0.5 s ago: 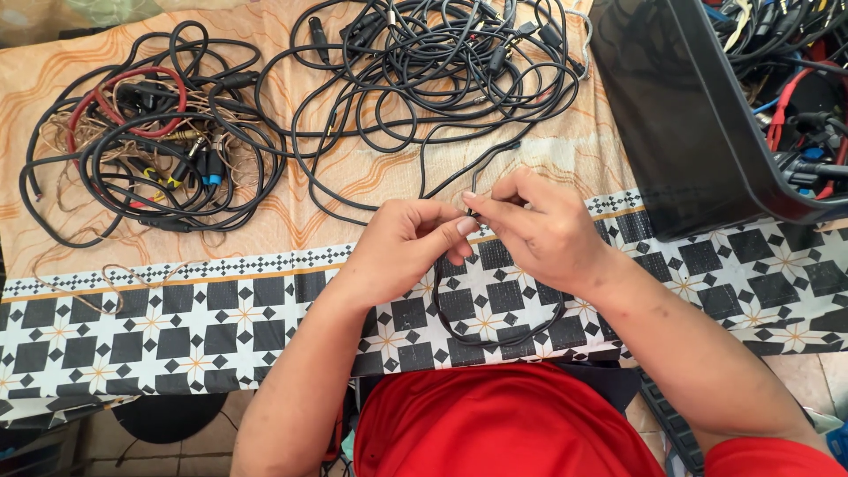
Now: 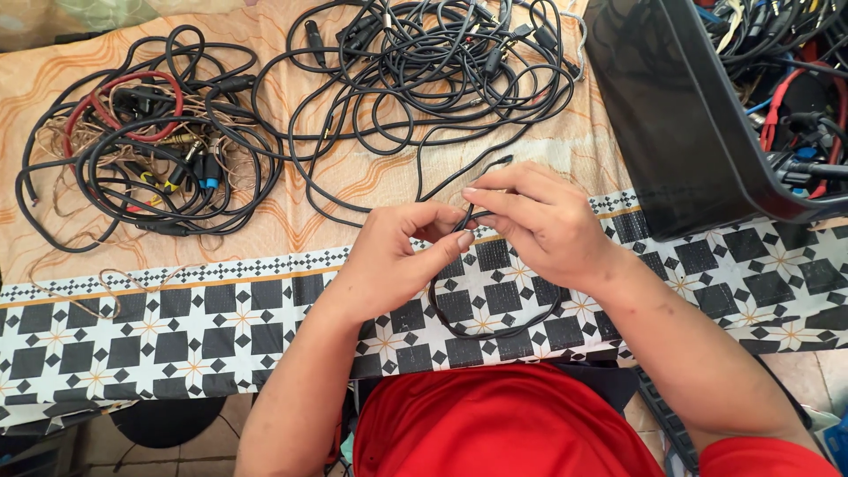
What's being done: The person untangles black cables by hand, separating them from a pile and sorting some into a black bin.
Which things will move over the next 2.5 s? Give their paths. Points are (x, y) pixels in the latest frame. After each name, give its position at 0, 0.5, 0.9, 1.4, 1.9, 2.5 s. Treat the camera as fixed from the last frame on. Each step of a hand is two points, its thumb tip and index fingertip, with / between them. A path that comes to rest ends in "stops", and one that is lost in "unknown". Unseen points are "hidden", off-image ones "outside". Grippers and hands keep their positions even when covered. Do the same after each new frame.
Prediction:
thin black cable with blue connectors: (493, 265) (471, 265) (469, 270) (464, 270) (480, 251) (496, 258)
left hand: (468, 238)/(467, 230) (459, 221)/(463, 199) (449, 213)/(460, 191) (451, 207)/(464, 186) (449, 209)/(459, 184) (460, 216)/(468, 208)
right hand: (487, 217)/(472, 192) (489, 216)/(486, 191) (493, 226)/(477, 224) (485, 214)/(485, 205) (517, 189)/(509, 175) (496, 201)/(484, 186)

